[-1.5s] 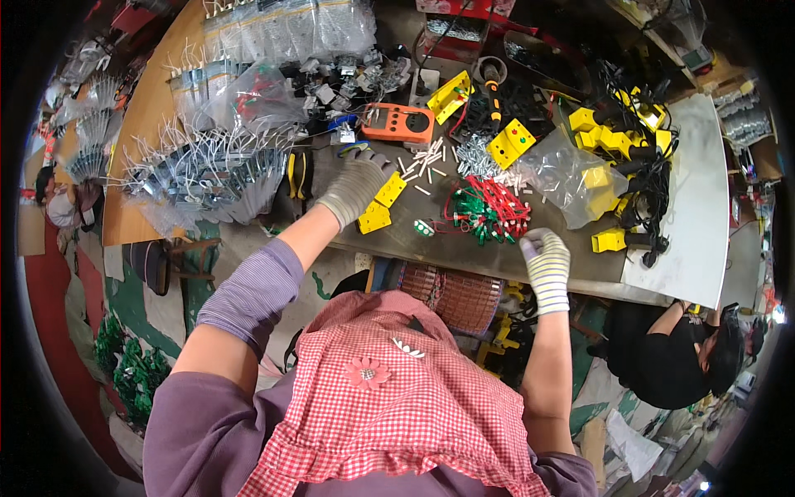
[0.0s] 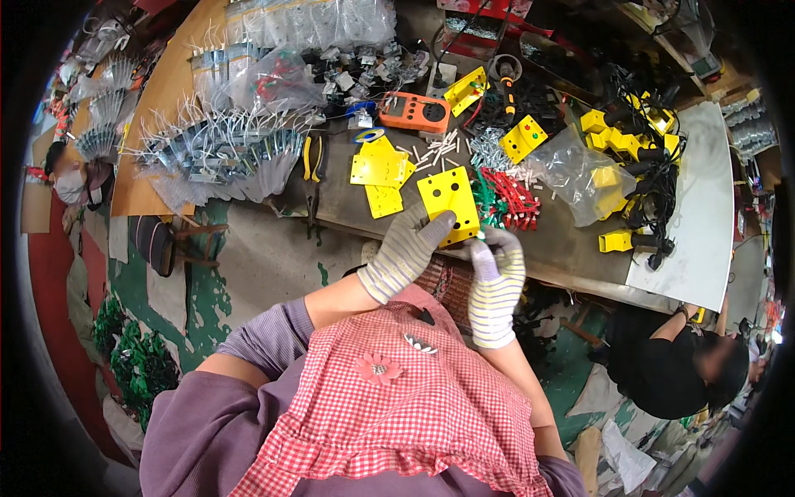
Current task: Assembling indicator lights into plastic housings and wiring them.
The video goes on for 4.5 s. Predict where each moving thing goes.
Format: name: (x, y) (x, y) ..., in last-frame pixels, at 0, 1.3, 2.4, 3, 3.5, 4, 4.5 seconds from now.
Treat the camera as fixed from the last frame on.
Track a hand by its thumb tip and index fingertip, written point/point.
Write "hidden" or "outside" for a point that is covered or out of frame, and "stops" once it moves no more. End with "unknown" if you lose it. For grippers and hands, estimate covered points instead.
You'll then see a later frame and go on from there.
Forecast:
yellow plate with holes: (448, 205) (459, 284) (450, 226) (458, 234) (464, 246) (459, 281) (578, 120)
green wired indicator light: (481, 236) (463, 282) (460, 212) (470, 219) (511, 191) (550, 164) (584, 140)
red wired indicator light: hidden hidden (516, 245) (508, 237) (476, 238) (456, 273) hidden
left hand: (454, 218)/(454, 209) (449, 299)/(448, 283) (447, 235)/(448, 231) (456, 242)/(457, 239) (463, 256)/(467, 242) (431, 283)/(432, 271) (364, 186)/(368, 160)
right hand: (477, 242)/(486, 235) (457, 289)/(475, 274) (516, 256)/(524, 246) (508, 245)/(513, 240) (471, 248)/(482, 228) (451, 291)/(466, 281) (601, 150)/(613, 141)

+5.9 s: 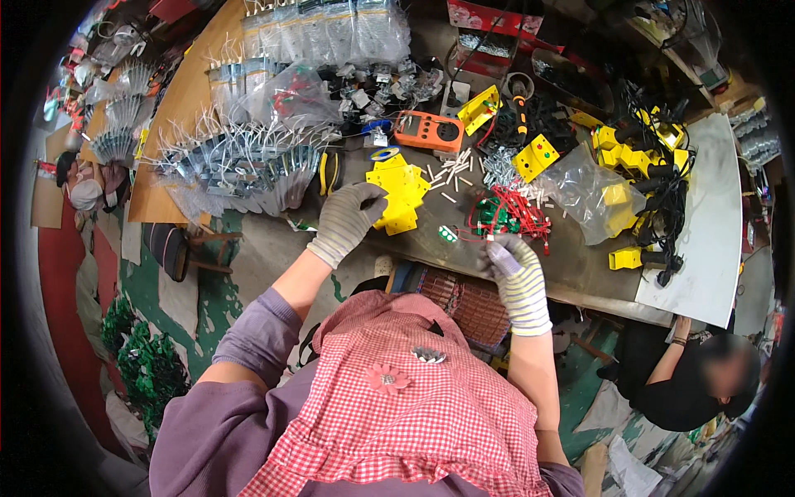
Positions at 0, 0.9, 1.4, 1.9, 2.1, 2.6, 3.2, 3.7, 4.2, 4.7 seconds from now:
yellow plate with holes: (389, 184) (457, 222) (465, 232) (467, 227) (470, 229) (472, 234) (476, 241) (461, 237) (460, 239) (472, 254)
red wired indicator light: (491, 239) (527, 261) (556, 248) (561, 252) (554, 250) (548, 248) (515, 249) (491, 277) (506, 273) (477, 269)
left hand: (384, 204)/(379, 197) (449, 221)/(456, 210) (454, 228)/(470, 217) (459, 233)/(452, 215) (462, 238)/(453, 218) (467, 244)/(455, 223) (469, 245)/(464, 229) (454, 220)/(454, 223) (456, 225)/(446, 226) (467, 249)/(460, 239)
right hand: (492, 245)/(488, 245) (524, 271)/(526, 259) (549, 258)/(561, 248) (556, 261)/(568, 253) (550, 257)/(563, 249) (539, 251)/(554, 239) (519, 256)/(523, 251) (496, 286)/(500, 280) (501, 280)/(509, 271) (484, 248)/(488, 234)

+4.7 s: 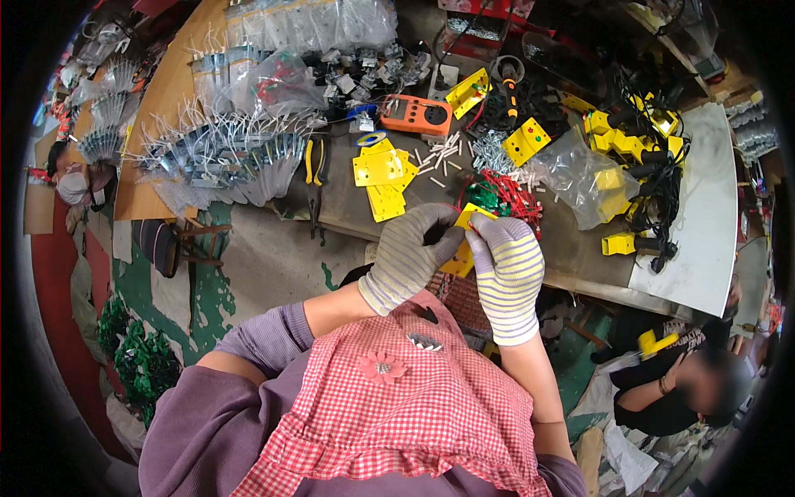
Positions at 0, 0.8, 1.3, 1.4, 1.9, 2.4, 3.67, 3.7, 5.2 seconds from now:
yellow plate with holes: (465, 240) (438, 266) (445, 237) (449, 236) (497, 219) (519, 203) (494, 228) (495, 230) (547, 101)
red wired indicator light: (470, 256) (437, 251) (441, 220) (444, 219) (496, 205) (519, 189) (494, 217) (496, 221) hidden
green wired indicator light: hidden hidden hidden hidden (549, 209) (539, 237) (523, 235) (516, 230) hidden
left hand: (459, 235)/(451, 224) (430, 265)/(424, 258) (437, 235)/(431, 225) (439, 234)/(433, 224) (488, 214)/(483, 203) (513, 192)/(516, 192) (482, 227)/(478, 213) (482, 230)/(478, 215) (375, 186)/(378, 169)
right hand: (476, 234)/(480, 219) (506, 241)/(512, 237) (497, 250)/(509, 239) (493, 241)/(502, 233) (546, 212)/(551, 204) (539, 239)/(544, 233) (533, 246)/(540, 237) (521, 246)/(526, 236) (513, 235)/(521, 234)

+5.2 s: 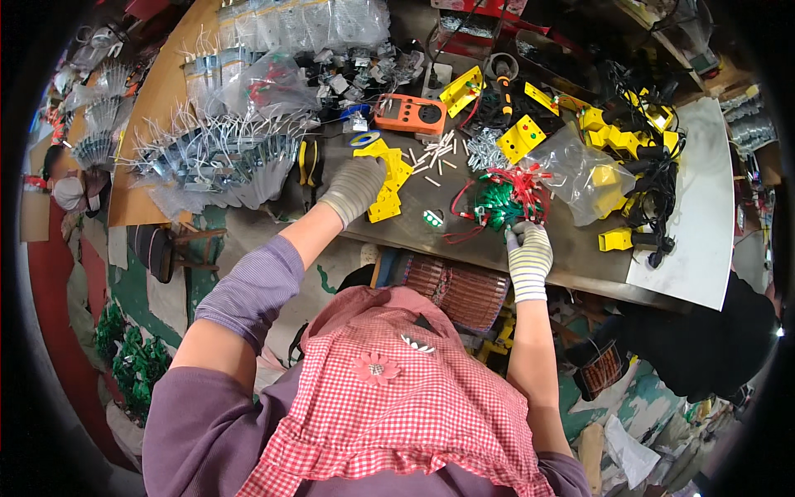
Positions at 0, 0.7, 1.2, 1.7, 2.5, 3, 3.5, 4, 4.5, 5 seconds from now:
yellow plate with holes: (376, 162) (377, 167) (444, 211) (454, 225) (446, 278) (446, 279) (397, 233) (428, 236) (440, 240) (446, 242)
green wired indicator light: (515, 229) (552, 235) (541, 240) (542, 224) (456, 285) (455, 275) (408, 217) (441, 222) (451, 232) (455, 236)
red wired indicator light: hidden hidden hidden hidden hidden hidden hidden (452, 272) (430, 290) (430, 288)
left hand: (369, 186)/(372, 170) (364, 163)/(358, 154) (428, 213)/(422, 197) (438, 228)/(430, 205) (432, 285)/(432, 267) (428, 287)/(432, 266) (388, 241)/(385, 224) (418, 245)/(417, 231) (426, 250)/(423, 238) (427, 254)/(428, 233)
right hand: (509, 234)/(517, 232) (555, 237)/(558, 230) (555, 243)/(543, 231) (557, 236)/(547, 222) (451, 297)/(461, 279) (454, 279)/(464, 265) (463, 211)/(463, 205) (454, 272)/(454, 260) (444, 283)/(443, 275) (445, 287)/(442, 280)

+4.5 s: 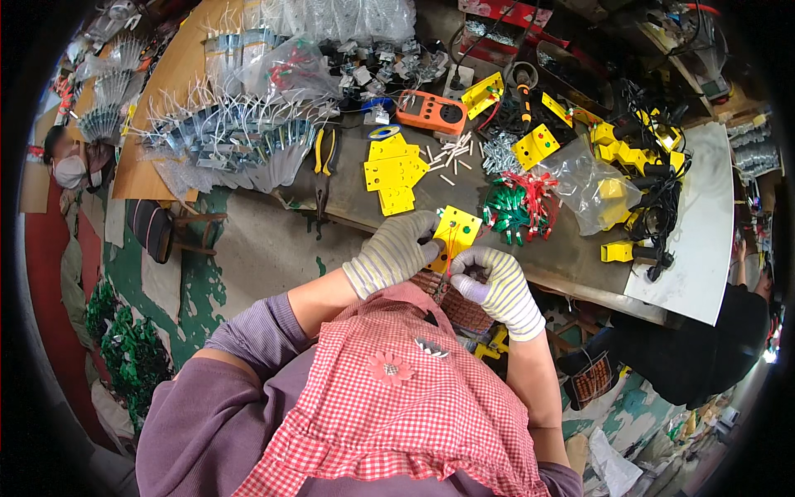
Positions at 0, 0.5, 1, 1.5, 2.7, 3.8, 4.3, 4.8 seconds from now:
yellow plate with holes: (453, 237) (459, 240) (459, 242) (465, 244) (587, 97) hidden hidden hidden
yellow plate with holes: hidden hidden (392, 170) (392, 170) (400, 169) (443, 228) (456, 208) (458, 212)
red wired indicator light: (442, 286) (443, 284) (479, 242) (474, 233) hidden hidden hidden hidden
red wired indicator light: hidden hidden hidden hidden hidden (466, 229) (503, 235) (475, 241)
left hand: (440, 246)/(437, 234) (442, 250)/(443, 230) (443, 250)/(442, 234) (458, 248)/(458, 230) (387, 189)/(382, 159) (452, 209)/(446, 200) (448, 221)/(446, 217) (449, 226)/(448, 220)
right hand: (456, 279)/(456, 272) (458, 283)/(455, 276) (475, 252)/(477, 248) (476, 243)/(483, 236) (494, 234)/(492, 228) (458, 238)/(465, 230) (510, 235)/(511, 226) (481, 242)/(480, 234)

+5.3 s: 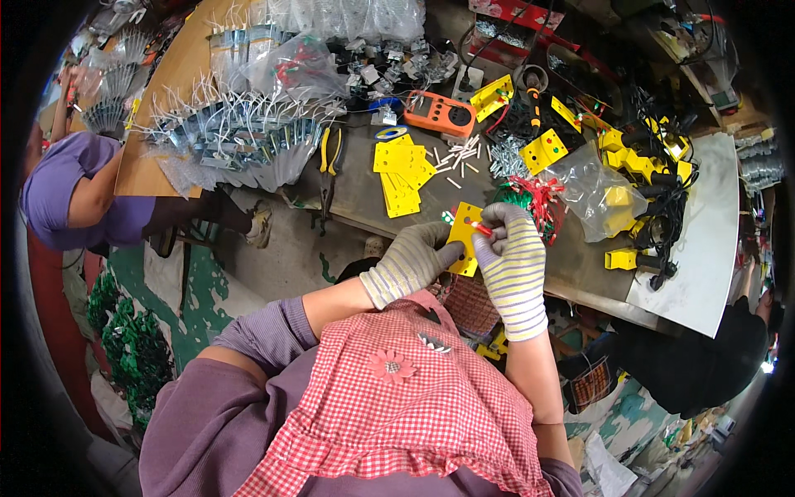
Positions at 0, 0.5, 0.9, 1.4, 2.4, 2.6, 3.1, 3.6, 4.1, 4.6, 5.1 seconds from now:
yellow plate with holes: (466, 239) (469, 279) (440, 249) (428, 216) (453, 224) (461, 234) (464, 254) (613, 131) (614, 111) stops
yellow plate with holes: hidden hidden hidden (403, 154) (403, 154) (403, 154) (403, 154) (403, 154) (403, 154) (418, 149) (444, 178)
red wired indicator light: (483, 230) (465, 272) (440, 237) (423, 199) (453, 217) (457, 225) (466, 247) hidden hidden hidden hidden
green wired indicator light: hidden hidden hidden (507, 219) (482, 246) (477, 230) (480, 249) hidden hidden hidden hidden
green wired indicator light: hidden hidden hidden hidden hidden hidden hidden hidden hidden (515, 238) (559, 222)
left hand: (461, 248)/(461, 242) (445, 295)/(438, 284) (429, 260)/(422, 261) (421, 226)/(419, 223) (441, 237)/(437, 224) (450, 250)/(441, 242) (447, 268)/(438, 262) (418, 229)/(419, 219) (382, 167)/(388, 151) (382, 169)/(380, 161) (417, 167)/(415, 149)
right hand: (481, 234)/(487, 218) (459, 288)/(480, 274) (479, 230)/(491, 226) (500, 219)/(503, 220) (477, 248)/(488, 242) (476, 237)/(487, 227) (470, 251)/(484, 242) (618, 181)/(616, 174) (541, 236)/(539, 226) (507, 245)/(517, 243) (559, 221)/(563, 221)

